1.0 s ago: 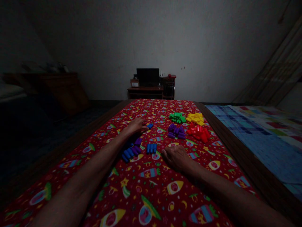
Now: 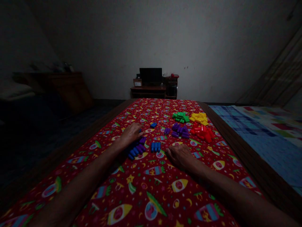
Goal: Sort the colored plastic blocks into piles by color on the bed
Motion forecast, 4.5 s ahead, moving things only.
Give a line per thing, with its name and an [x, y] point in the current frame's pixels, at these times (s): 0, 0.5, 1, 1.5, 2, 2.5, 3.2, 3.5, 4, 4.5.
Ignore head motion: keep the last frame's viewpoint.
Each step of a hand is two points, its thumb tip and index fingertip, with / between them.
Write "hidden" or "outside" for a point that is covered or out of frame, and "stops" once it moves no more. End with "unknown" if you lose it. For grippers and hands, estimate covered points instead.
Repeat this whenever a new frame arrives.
purple block: [137, 134] [137, 134] [149, 132] [168, 133] [168, 133] hidden hidden hidden hidden hidden
purple block: [142, 141] [142, 141] [142, 141] [149, 138] [153, 136] [168, 130] [170, 131] hidden hidden hidden
purple block: [141, 148] [141, 148] [141, 148] hidden hidden hidden [162, 133] [169, 126] hidden hidden
left hand: [145, 132]/[145, 130] [139, 139]/[138, 133] [150, 134]/[152, 126] [160, 134]/[162, 128] [154, 140]/[153, 139] [169, 134]/[168, 130] [163, 133]/[164, 128] [171, 123]/[171, 121] [156, 143]/[159, 136] [143, 152]/[146, 143]

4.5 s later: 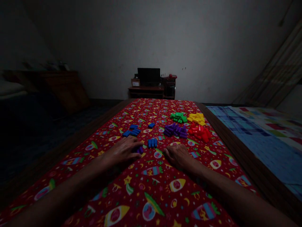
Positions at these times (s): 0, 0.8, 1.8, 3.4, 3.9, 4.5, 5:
blue three-stud block: [152, 143] [152, 143] [152, 143] [152, 143] [152, 143] [147, 148] [191, 149]
purple block: [140, 150] [181, 140] hidden hidden hidden hidden hidden
blue block: hidden hidden hidden hidden [129, 145] [130, 146] [131, 139]
pile of purple blocks: [176, 131] [176, 131] [171, 130] [170, 129] [172, 130] stops
left hand: [141, 152]/[144, 143] [160, 145]/[164, 135] [139, 151]/[144, 146] [139, 151]/[144, 146] [133, 146]/[135, 141] [129, 132]/[133, 128] [136, 139]/[136, 137]
right hand: [166, 150]/[169, 155] [165, 152]/[169, 157] [170, 136]/[177, 123] [171, 129]/[173, 122] [158, 162]/[153, 152] [152, 150]/[149, 144] [189, 148]/[188, 143]

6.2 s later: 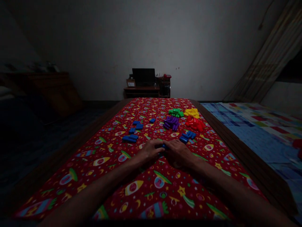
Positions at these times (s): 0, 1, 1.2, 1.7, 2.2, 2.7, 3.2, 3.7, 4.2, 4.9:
blue block: [134, 137] [159, 144] [161, 146] [185, 134] [185, 135] hidden hidden hidden hidden hidden
blue block: [127, 139] hidden hidden [156, 140] [164, 145] [191, 133] [192, 133] hidden hidden hidden
blue block: [132, 131] [132, 131] [132, 131] [132, 131] [132, 131] [147, 138] [164, 145] [181, 138] [180, 140] [179, 142]
blue block: [139, 127] [139, 127] [139, 127] [139, 127] [139, 127] [139, 127] [139, 127] [141, 127] [168, 138] [194, 139]
left hand: [164, 149]/[166, 146] [164, 150]/[164, 135] [162, 150]/[165, 142] [157, 143]/[159, 142] [163, 148]/[165, 145] [137, 134]/[138, 132] [163, 149]/[162, 142] [143, 130]/[145, 127] [164, 141]/[168, 139] [139, 124]/[140, 123]
right hand: [167, 149]/[163, 143] [164, 154]/[158, 147] [167, 151]/[162, 146] [188, 136]/[184, 134] [170, 148]/[166, 143] [192, 132]/[192, 135] [172, 148]/[168, 144] [183, 140]/[188, 144] [174, 145]/[170, 139] [196, 137]/[197, 135]

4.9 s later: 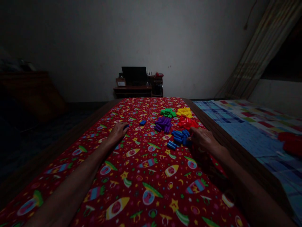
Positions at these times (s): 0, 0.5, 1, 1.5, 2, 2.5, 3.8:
blue block: [126, 127] [166, 135] [171, 138] [171, 138] hidden hidden hidden
left hand: [129, 128]/[129, 126] [169, 138]/[169, 133] [166, 132]/[168, 130] [146, 120]/[147, 119] [182, 151]/[189, 147] [184, 150]/[184, 133] [94, 132]/[97, 128]
right hand: [190, 138]/[190, 136] [190, 130]/[194, 134] [189, 131]/[193, 135] [191, 130]/[195, 135] [191, 130]/[194, 134] [184, 135]/[180, 132] [203, 129]/[202, 134]

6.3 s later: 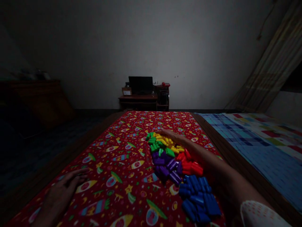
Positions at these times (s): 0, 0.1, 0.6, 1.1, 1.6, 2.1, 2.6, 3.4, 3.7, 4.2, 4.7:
pile of green blocks: [158, 145] [151, 147] [140, 156] [129, 163] [87, 189] [87, 189] [87, 189] [106, 158] [92, 160] [107, 162] [107, 164]
pile of yellow blocks: [168, 143] [162, 147] [159, 152] [147, 156] [119, 165] [119, 165] [119, 165] [98, 158] [51, 179] hidden hidden
pile of red blocks: [189, 164] [187, 168] [193, 165] [180, 168] [164, 171] [155, 155] [155, 155] [141, 161] [120, 170] [124, 177] [100, 188]
pile of purple blocks: [167, 167] [162, 173] [161, 175] [154, 185] [144, 198] [109, 199] [88, 213] [88, 213] [88, 213] outside outside
pile of blue blocks: [199, 197] [199, 197] [199, 197] [199, 197] [186, 214] [124, 194] [124, 200] [124, 200] [124, 200] [128, 209] outside
right hand: [161, 128]/[155, 134] [152, 133]/[147, 140] [210, 149]/[200, 148] unknown

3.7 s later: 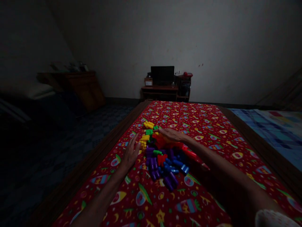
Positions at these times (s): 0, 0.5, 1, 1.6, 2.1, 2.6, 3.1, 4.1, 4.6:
pile of green blocks: [151, 131] [153, 136] [154, 137] [153, 132] hidden hidden hidden hidden hidden
pile of red blocks: [165, 143] [165, 149] [153, 152] hidden hidden hidden hidden hidden hidden
pile of purple blocks: [157, 166] [165, 181] [157, 183] [156, 151] hidden hidden hidden hidden hidden
pile of blue blocks: [174, 166] [178, 167] [170, 195] [160, 155] hidden hidden hidden hidden hidden
left hand: [139, 142]/[139, 135] [160, 160]/[158, 142] [148, 171]/[149, 152] [157, 160]/[158, 143] [151, 134]/[151, 129] [151, 135]/[151, 128] [163, 138]/[164, 126] [150, 126]/[149, 124] unknown
right hand: [158, 130]/[152, 134] [179, 153]/[175, 143] [155, 173]/[152, 149] unknown

